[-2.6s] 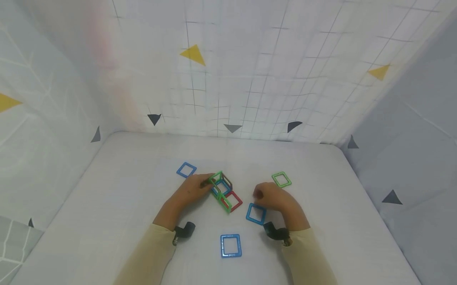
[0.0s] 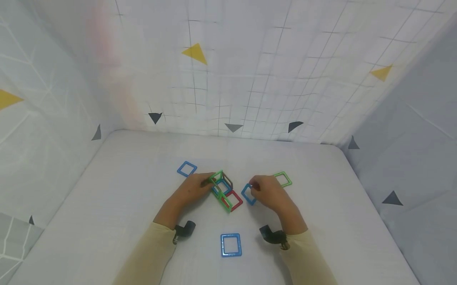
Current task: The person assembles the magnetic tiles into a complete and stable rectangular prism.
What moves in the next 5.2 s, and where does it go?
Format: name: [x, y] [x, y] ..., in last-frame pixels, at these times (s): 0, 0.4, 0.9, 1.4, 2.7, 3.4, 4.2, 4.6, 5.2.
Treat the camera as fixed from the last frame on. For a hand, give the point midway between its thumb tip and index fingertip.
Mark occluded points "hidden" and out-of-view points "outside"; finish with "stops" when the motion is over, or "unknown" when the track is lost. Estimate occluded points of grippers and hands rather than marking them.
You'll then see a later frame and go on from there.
multicolored magnetic tile structure: [226, 192] [226, 191] [226, 191] [226, 191] [227, 191] [233, 193] [238, 195] stops
blue square magnetic tile: [250, 194] [243, 193] [240, 192] [238, 191] [239, 192] [244, 198] [246, 205] stops
left hand: [220, 180] [220, 180] [220, 180] [220, 180] [218, 180] [223, 183] [234, 193] stops
right hand: [254, 188] [249, 188] [245, 188] [242, 186] [246, 185] [247, 185] stops

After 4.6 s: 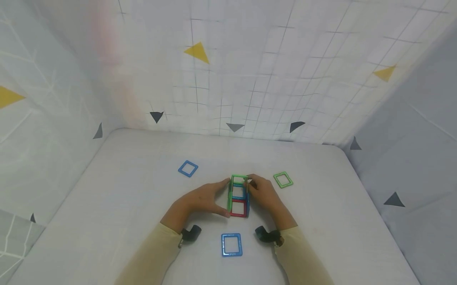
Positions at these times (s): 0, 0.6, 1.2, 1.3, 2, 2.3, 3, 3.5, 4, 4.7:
multicolored magnetic tile structure: [239, 196] [238, 195] [238, 190] [238, 189] stops
blue square magnetic tile: [248, 205] [247, 206] [242, 200] [239, 199] [229, 196] [227, 194] stops
left hand: [236, 196] [236, 196] [230, 190] [228, 191] [223, 186] [223, 182] [215, 173] [201, 165] [195, 166] [197, 171]
right hand: [249, 182] [249, 182] [256, 184] [257, 184] [257, 192] stops

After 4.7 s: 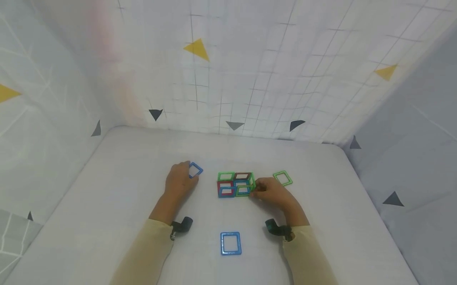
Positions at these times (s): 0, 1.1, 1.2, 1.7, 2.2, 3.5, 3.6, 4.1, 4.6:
blue square magnetic tile: [193, 170] [194, 182] [194, 182] [197, 181] [201, 180] [214, 184] stops
left hand: [197, 169] [198, 187] [198, 187] [202, 184] [208, 182] [220, 184] stops

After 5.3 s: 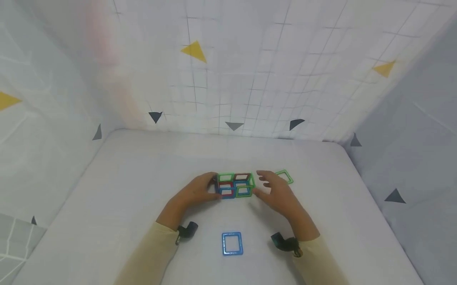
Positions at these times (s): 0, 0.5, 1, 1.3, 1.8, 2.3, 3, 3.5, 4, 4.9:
blue square magnetic tile: [232, 243] [232, 243] [232, 243] [232, 243] [232, 242] [236, 223] [237, 199] [231, 189] [227, 184] [226, 182]
right hand: [258, 182] [239, 211] [234, 239] [234, 242] [234, 244] [240, 223] [240, 200] [236, 190] [231, 185] [230, 181]

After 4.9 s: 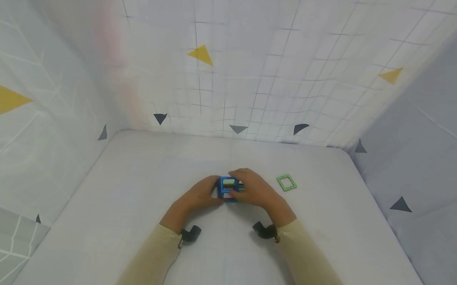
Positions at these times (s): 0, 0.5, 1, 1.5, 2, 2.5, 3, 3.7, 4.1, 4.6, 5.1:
green square magnetic tile: [287, 183] [287, 183] [287, 183] [287, 183] [286, 182] [285, 182] [278, 178] [259, 180] [249, 183] [245, 185] [244, 185]
right hand: [233, 184] [252, 175] [274, 173] [284, 176] [291, 180] [290, 181] [283, 175] [263, 179] [255, 183] [249, 185] [249, 185]

